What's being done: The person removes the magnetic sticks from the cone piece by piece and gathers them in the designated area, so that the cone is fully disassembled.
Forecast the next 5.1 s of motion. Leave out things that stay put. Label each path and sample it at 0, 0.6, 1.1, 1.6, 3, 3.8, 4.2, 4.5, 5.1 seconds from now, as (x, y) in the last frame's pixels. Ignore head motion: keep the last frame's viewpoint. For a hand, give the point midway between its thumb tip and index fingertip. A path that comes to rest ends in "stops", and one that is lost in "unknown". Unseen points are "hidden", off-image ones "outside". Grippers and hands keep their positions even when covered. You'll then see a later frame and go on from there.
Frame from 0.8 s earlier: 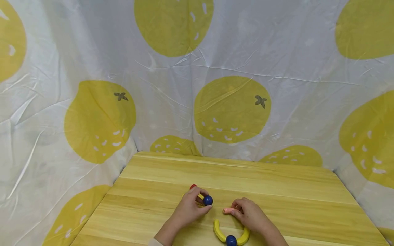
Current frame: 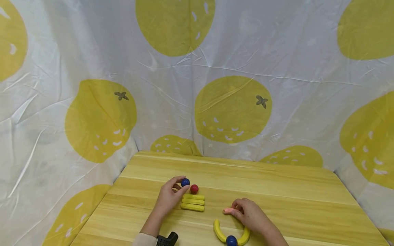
pink curved magnetic stick: (231, 210) (232, 209) (231, 210) (232, 210) (232, 210) (234, 210) (240, 207) (245, 206) (244, 208)
blue magnetic ball: (231, 241) (231, 241) (231, 241) (231, 241) (231, 241) (229, 239) (225, 230) (226, 224) (218, 206)
yellow curved magnetic stick: (217, 232) (217, 232) (217, 232) (217, 232) (217, 232) (218, 228) (219, 217) (223, 210) (226, 197)
yellow curved magnetic stick: (245, 236) (245, 236) (245, 236) (245, 236) (245, 236) (244, 237) (240, 236) (241, 233) (227, 223)
red magnetic ball: hidden hidden hidden hidden hidden hidden (249, 224) (251, 223) (239, 224)
left hand: (183, 183) (181, 186) (181, 187) (181, 187) (181, 186) (179, 182) (199, 190) (221, 215) (225, 224)
right hand: (224, 213) (224, 213) (224, 213) (224, 213) (225, 213) (227, 213) (233, 210) (240, 209) (237, 208)

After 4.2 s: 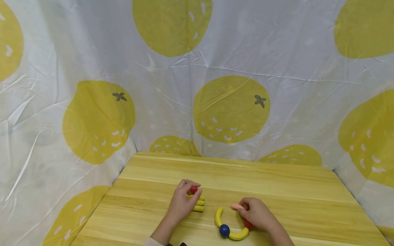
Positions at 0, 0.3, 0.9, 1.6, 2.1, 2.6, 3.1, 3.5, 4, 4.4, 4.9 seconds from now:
pink curved magnetic stick: (239, 207) (245, 206) (243, 208) (237, 214) (252, 201) (256, 200) stops
blue magnetic ball: (224, 230) (226, 224) (217, 206) (215, 208) (220, 210) (222, 215) (222, 216) (220, 215) (220, 215) (223, 219) (223, 220)
yellow curved magnetic stick: (218, 217) (222, 210) (225, 197) (224, 201) (231, 204) (234, 210) (235, 211) (232, 209) (233, 212) (234, 210) (245, 199)
yellow curved magnetic stick: (240, 236) (240, 232) (226, 223) (222, 227) (223, 230) (224, 235) (223, 236) (222, 235) (221, 234) (226, 237) (227, 237)
red magnetic ball: (248, 223) (251, 222) (239, 224) (233, 229) (234, 235) (236, 242) (235, 242) (234, 242) (234, 242) (242, 243) (243, 243)
left hand: (198, 190) (220, 215) (225, 224) (233, 233) (234, 239) (233, 244) (227, 221) (222, 216) (221, 217) (223, 221) (224, 222)
right hand: (233, 210) (239, 209) (236, 208) (231, 212) (247, 200) (250, 200) (242, 198) (225, 212) (226, 214) (228, 214) (238, 202)

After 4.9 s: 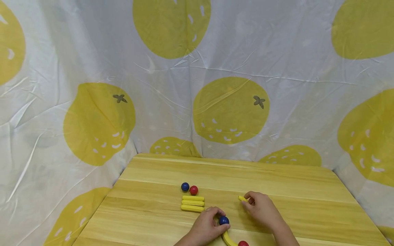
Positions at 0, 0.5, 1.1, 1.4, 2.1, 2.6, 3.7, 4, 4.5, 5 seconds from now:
blue magnetic ball: (223, 221) (224, 221) (223, 221) (223, 221) (222, 218) (221, 217) (212, 200) (191, 185) (175, 186) (176, 188)
yellow curved magnetic stick: (246, 200) (262, 201) stops
yellow curved magnetic stick: (227, 238) (227, 238) (227, 237) (228, 237) (233, 231) (231, 228) (230, 225) stops
red magnetic ball: (243, 244) (243, 244) (243, 243) (244, 243) (248, 228) hidden hidden hidden hidden hidden
left hand: (224, 223) (224, 223) (224, 222) (223, 221) (221, 220) (220, 218) (210, 202) (189, 186) (172, 186) (172, 187)
right hand: (239, 202) (258, 199) (258, 201) (258, 199) (231, 215) (227, 230) stops

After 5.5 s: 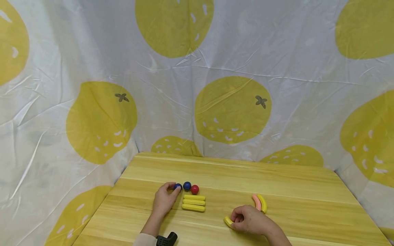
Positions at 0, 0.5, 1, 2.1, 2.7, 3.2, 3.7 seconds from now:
yellow curved magnetic stick: (230, 223) (230, 220) (232, 216) (232, 220) (231, 222) (242, 205) (276, 199)
red magnetic ball: hidden hidden (235, 231) (220, 220) (220, 222) (205, 203) (167, 185)
left hand: (173, 187) (172, 183) (191, 185) (221, 224) (221, 227) (205, 205) (165, 185)
right hand: (227, 227) (224, 219) (230, 215) (227, 222) (228, 225) (237, 208) (271, 196)

